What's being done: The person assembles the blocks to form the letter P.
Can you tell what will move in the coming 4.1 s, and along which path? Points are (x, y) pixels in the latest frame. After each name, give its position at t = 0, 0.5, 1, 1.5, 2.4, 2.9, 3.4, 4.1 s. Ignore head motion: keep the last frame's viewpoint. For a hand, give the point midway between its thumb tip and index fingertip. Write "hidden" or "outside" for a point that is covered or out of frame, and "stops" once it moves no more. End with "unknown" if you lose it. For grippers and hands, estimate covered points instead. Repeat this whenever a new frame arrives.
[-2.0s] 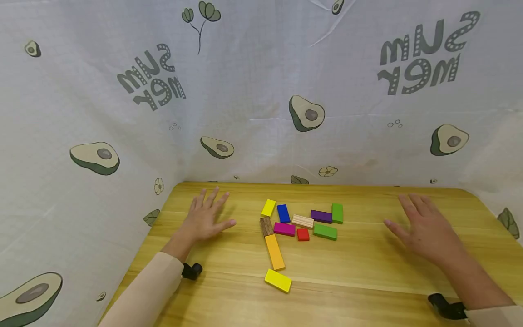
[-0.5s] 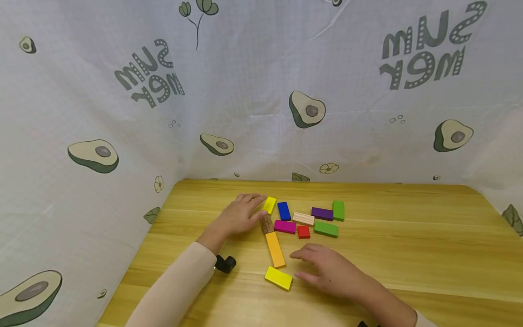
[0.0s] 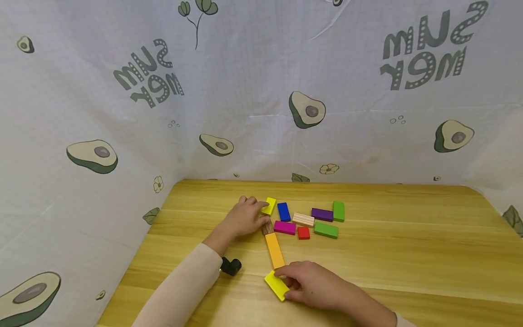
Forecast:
yellow block: (277, 285) (273, 290) (275, 290) (277, 293) (278, 191) (268, 192) stops
right hand: (287, 291) (280, 294) (282, 297) (284, 299) (288, 193) (283, 191) stops

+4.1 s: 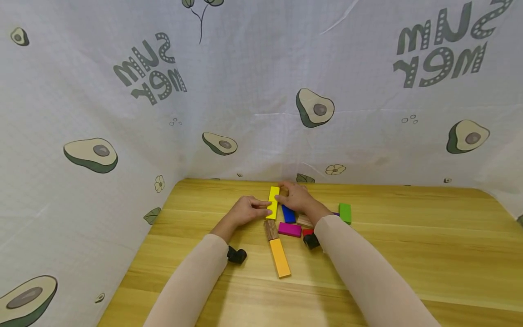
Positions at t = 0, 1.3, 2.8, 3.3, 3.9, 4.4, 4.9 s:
long orange block: (279, 258) (279, 258) (274, 260) (273, 261) (271, 259) (270, 257) (267, 257)
right hand: (286, 192) (298, 185) (279, 249) (278, 249) (278, 247) stops

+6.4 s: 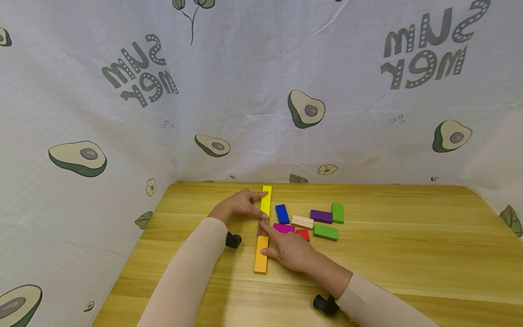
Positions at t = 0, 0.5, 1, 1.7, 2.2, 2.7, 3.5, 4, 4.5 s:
green block: (325, 233) (325, 233) (325, 233) (325, 232) (322, 240) (320, 242) (269, 275) (258, 286) (259, 287)
right hand: (269, 239) (269, 238) (291, 234) (340, 241) (332, 244) (331, 248) (278, 281) (267, 293) (266, 289)

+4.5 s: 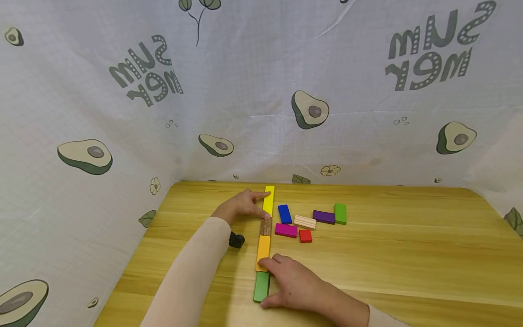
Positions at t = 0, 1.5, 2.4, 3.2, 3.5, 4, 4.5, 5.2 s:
magenta block: (286, 231) (286, 231) (286, 231) (288, 226) (288, 213) (290, 191) (284, 187) (283, 186)
right hand: (268, 288) (273, 267) (304, 236) (305, 229) (307, 215) (307, 192) (302, 188) (301, 186)

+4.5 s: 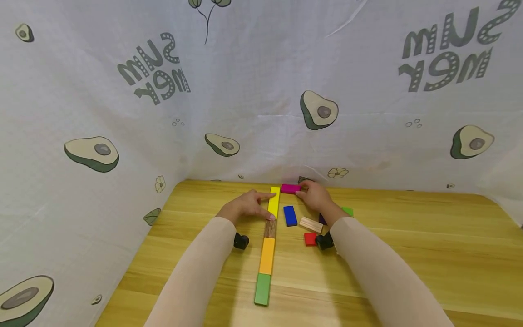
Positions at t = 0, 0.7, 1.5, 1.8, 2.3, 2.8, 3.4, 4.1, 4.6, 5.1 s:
purple block: (321, 219) (321, 219) (321, 219) (321, 219) (333, 220) (333, 219) (320, 196) (309, 188) stops
right hand: (308, 190) (307, 188) (320, 196) (335, 209) (348, 225) (347, 224) (335, 197) (327, 188) stops

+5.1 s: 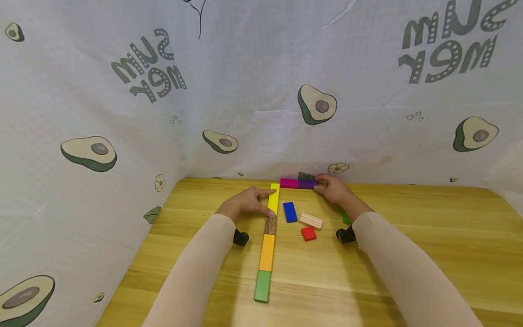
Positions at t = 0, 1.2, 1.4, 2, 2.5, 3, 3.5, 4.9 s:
green block: (346, 217) (348, 212) (348, 212) (342, 208) (325, 197) stops
right hand: (326, 184) (359, 213) (360, 215) (352, 208) (337, 197) (335, 196) (335, 197) (301, 221)

